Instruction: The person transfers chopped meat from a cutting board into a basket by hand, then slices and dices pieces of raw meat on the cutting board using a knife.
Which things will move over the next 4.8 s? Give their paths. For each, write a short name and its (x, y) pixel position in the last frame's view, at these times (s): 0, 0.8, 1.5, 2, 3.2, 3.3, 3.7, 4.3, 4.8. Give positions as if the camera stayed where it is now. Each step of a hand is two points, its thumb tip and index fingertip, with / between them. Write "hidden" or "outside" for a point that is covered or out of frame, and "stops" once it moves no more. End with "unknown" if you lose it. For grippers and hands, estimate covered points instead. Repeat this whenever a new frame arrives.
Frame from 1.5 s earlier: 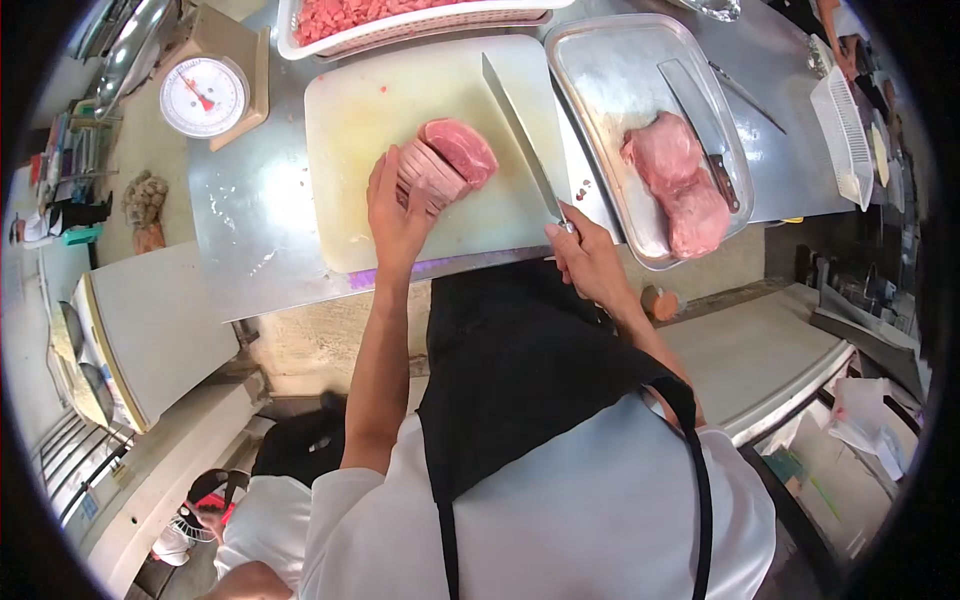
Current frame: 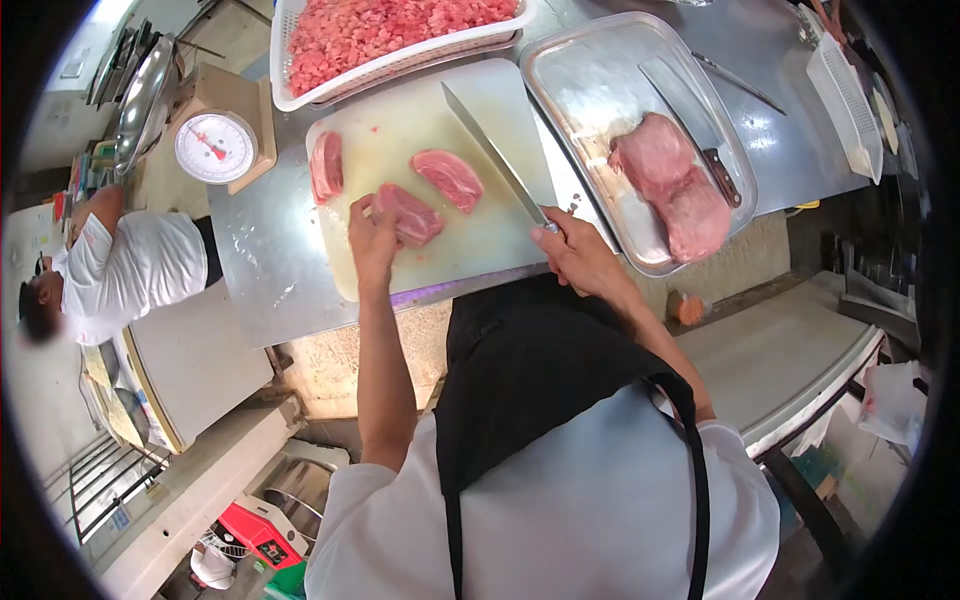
cleaver with wooden handle: (501, 165) (507, 166) (512, 162) (476, 190) (432, 169) (429, 165) (436, 168) (436, 185) (434, 191)
stack of raw pork slices: (447, 178) (453, 186) (453, 184) (461, 192) (461, 180) stops
stack of raw pork slices: (408, 214) (357, 234) stops
left hand: (394, 208)/(376, 197) (448, 203)/(451, 163) (434, 209)/(410, 172) (436, 185)/(433, 161) (434, 188)/(433, 177) (433, 187)/(432, 176) (435, 191)/(433, 185) (432, 194)/(432, 187) (432, 199)/(432, 194)
right hand: (533, 232)/(535, 214) (538, 234)/(541, 216) (546, 231)/(553, 216) (537, 258)/(546, 247) (470, 231)/(490, 224) (465, 224)/(484, 216) (474, 222)/(492, 211) (471, 241)/(493, 232) (483, 256)/(504, 245)

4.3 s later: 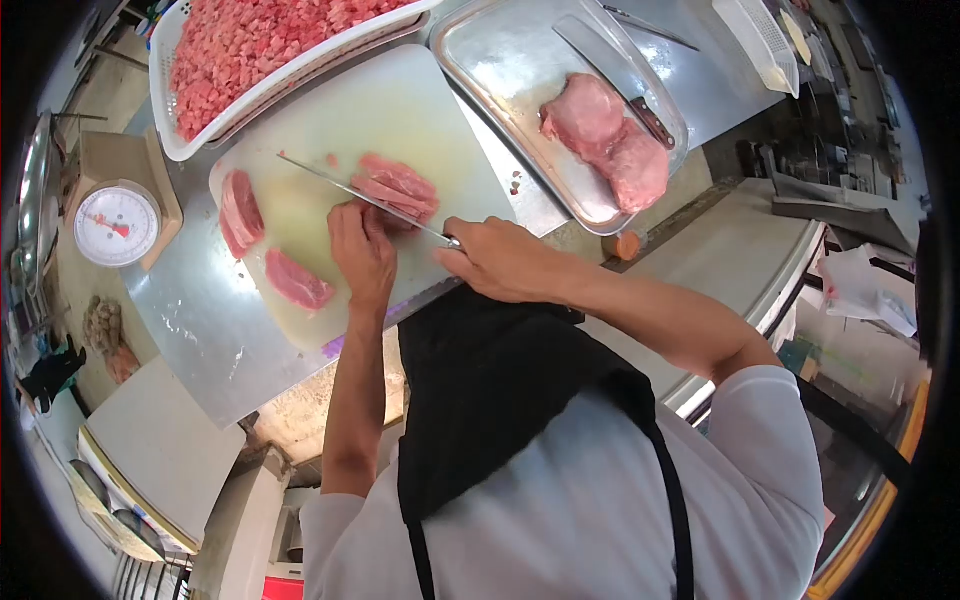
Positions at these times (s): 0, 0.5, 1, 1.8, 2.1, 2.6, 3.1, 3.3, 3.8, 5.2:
cleaver with wooden handle: (375, 202) (376, 211) (358, 200) (362, 211) (374, 219) (411, 164) (422, 184) (473, 163) (462, 152) (459, 162)
stack of raw pork slices: (396, 192) (393, 189) (391, 192) (392, 192) (390, 193) (397, 197) (392, 186) (394, 181) (410, 204) (416, 203)
left hand: (368, 212)/(366, 204) (369, 216)/(368, 211) (368, 214)/(363, 206) (365, 225)/(364, 218) (365, 226)/(362, 220) (365, 212)/(354, 204) (383, 188)/(343, 160) (408, 191)/(377, 155) (389, 195)/(391, 175) (440, 225)/(425, 197)
right hand: (432, 255)/(449, 237) (452, 268)/(467, 249) (421, 250)/(434, 233) (432, 261)/(449, 244) (449, 271)/(466, 254) (481, 235)/(494, 228) (440, 271)/(447, 269) (510, 244)/(499, 245) (520, 225)/(502, 228) (517, 221)/(514, 206)

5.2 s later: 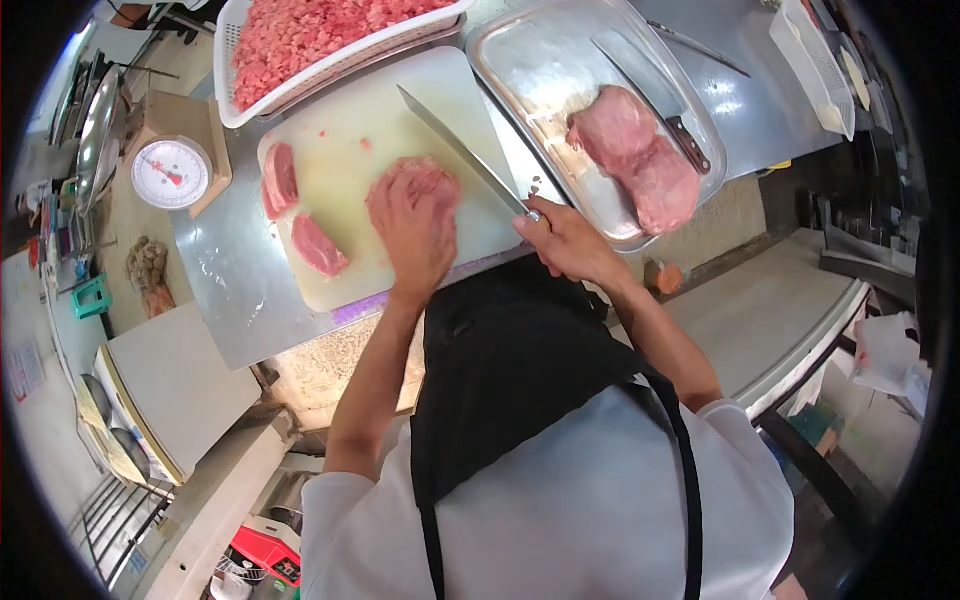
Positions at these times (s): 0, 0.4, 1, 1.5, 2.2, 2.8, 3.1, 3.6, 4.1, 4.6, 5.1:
cleaver with wooden handle: (470, 157) (470, 154) (459, 175) (426, 159) (407, 155) (391, 156) (404, 163) (417, 162) (412, 170) (406, 170) (377, 159)
left hand: (448, 215)/(436, 186) (443, 222)/(433, 204) (424, 184)/(395, 161) (437, 173)/(409, 159) (374, 144)/(368, 140) (393, 168)/(391, 165) (392, 169)/(389, 165) (406, 179)/(397, 172) (408, 178)/(399, 169) (408, 183)/(399, 169) (385, 175)/(385, 172)
right hand: (513, 218)/(523, 207) (513, 218)/(522, 211) (521, 234)/(531, 226) (480, 211)/(503, 216) (443, 201)/(466, 210) (442, 197)/(472, 212) (461, 201)/(490, 215) (466, 220)/(487, 223) (450, 238)/(474, 251) (435, 236)/(452, 238) (417, 210)/(439, 213)

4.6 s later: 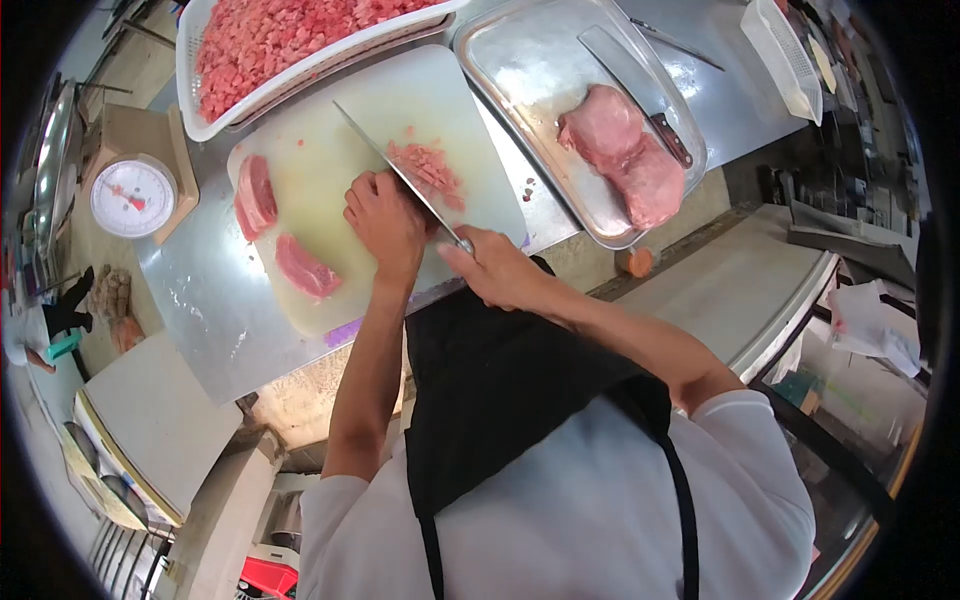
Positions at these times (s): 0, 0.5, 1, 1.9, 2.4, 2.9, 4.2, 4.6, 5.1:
cleaver with wooden handle: (405, 180) (374, 169) (361, 175) (406, 180) (375, 181) (374, 179) (350, 198) (362, 209) (340, 203)
stack of raw pork slices: (423, 183) (416, 185) (412, 186) (417, 182) (412, 178) (411, 180) (404, 180) stops
left hand: (401, 192)/(390, 178) (377, 185)/(376, 182) (369, 192)/(368, 190) (423, 215)/(365, 187) (375, 189)/(365, 181) (373, 193)/(364, 184) (358, 211)/(355, 199) (360, 219)/(358, 212) (357, 224)/(355, 217)
right hand: (445, 251)/(456, 250) (424, 224)/(441, 224) (417, 217)/(439, 223) (466, 237)/(482, 231) (434, 228)/(448, 218) (427, 224)/(447, 221) (400, 243)/(418, 229) (408, 250)/(425, 238) (392, 244)/(408, 233)

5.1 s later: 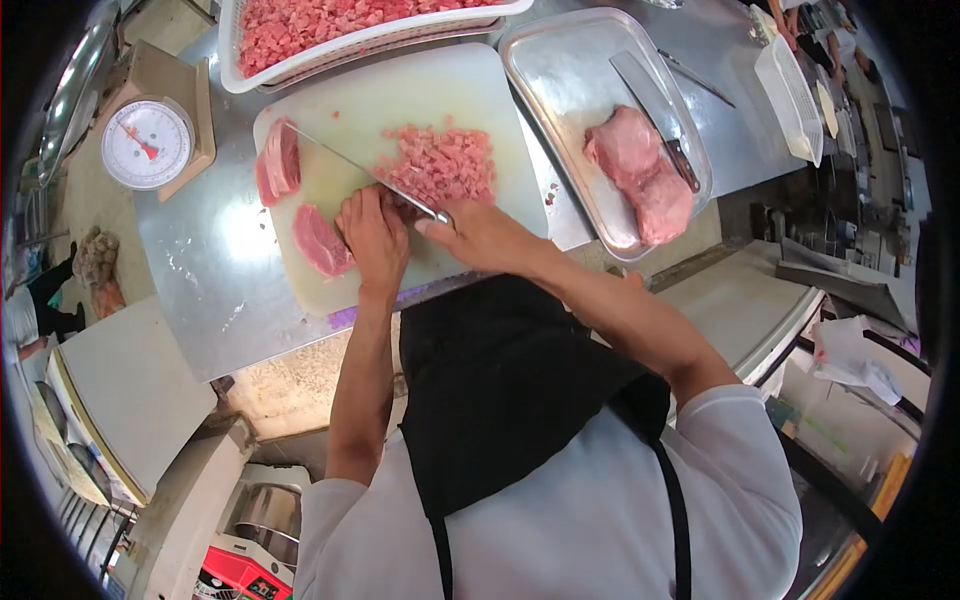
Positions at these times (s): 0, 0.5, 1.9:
cleaver with wooden handle: (375, 177) (380, 185) (499, 162)
left hand: (385, 203)/(384, 196) (388, 214)/(387, 202) (470, 189)/(426, 139)
right hand: (425, 225)/(437, 218) (432, 231)/(452, 233) (525, 264)/(533, 228)

